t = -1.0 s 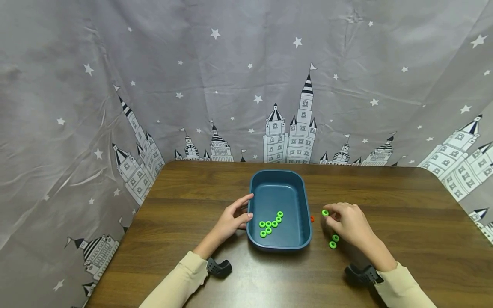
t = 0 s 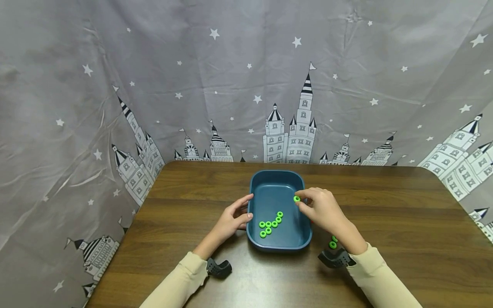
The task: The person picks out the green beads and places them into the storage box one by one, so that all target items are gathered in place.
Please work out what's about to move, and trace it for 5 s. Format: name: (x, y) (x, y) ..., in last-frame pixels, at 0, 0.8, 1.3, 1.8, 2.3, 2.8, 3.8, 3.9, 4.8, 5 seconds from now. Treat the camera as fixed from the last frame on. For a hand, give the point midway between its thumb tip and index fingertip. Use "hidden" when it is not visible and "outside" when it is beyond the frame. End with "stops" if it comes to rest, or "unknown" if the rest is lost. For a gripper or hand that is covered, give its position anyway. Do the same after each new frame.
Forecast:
green ring bead: (297, 199) (272, 207) (268, 211) (269, 214) (269, 216) stops
right hand: (286, 199) (262, 206) (257, 211) (258, 214) (259, 215) (260, 217) (260, 216) (260, 216) (282, 200) (293, 200)

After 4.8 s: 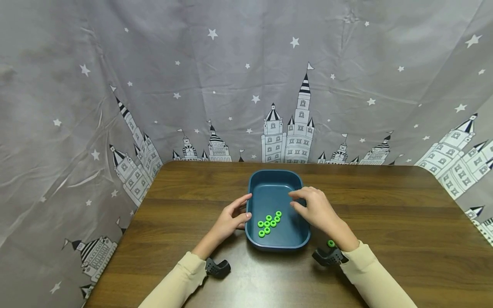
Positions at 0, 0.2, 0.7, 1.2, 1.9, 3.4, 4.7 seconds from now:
green ring bead: (334, 236) (334, 236) (334, 236) (334, 236) (334, 236) (325, 219) (274, 217)
right hand: (280, 199) (291, 200) (313, 214) (322, 231) (323, 236) (315, 217) (264, 218)

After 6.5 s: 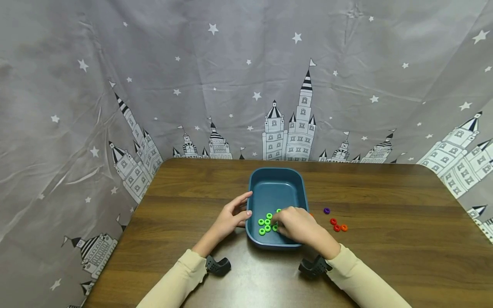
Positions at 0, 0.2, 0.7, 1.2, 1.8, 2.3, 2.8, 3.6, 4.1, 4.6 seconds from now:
right hand: (266, 227) (266, 227) (265, 226) (270, 211) (309, 213) (319, 230) (318, 235) stops

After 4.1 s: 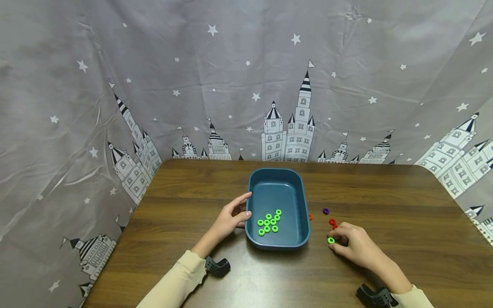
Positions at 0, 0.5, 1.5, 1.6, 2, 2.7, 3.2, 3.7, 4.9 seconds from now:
green ring bead: (330, 240) (331, 238) (316, 213) (312, 212) (295, 207) (274, 207) (276, 210) (279, 212) (281, 212)
right hand: (319, 241) (318, 239) (306, 213) (301, 212) (284, 207) (263, 207) (265, 211) (276, 213) (277, 215)

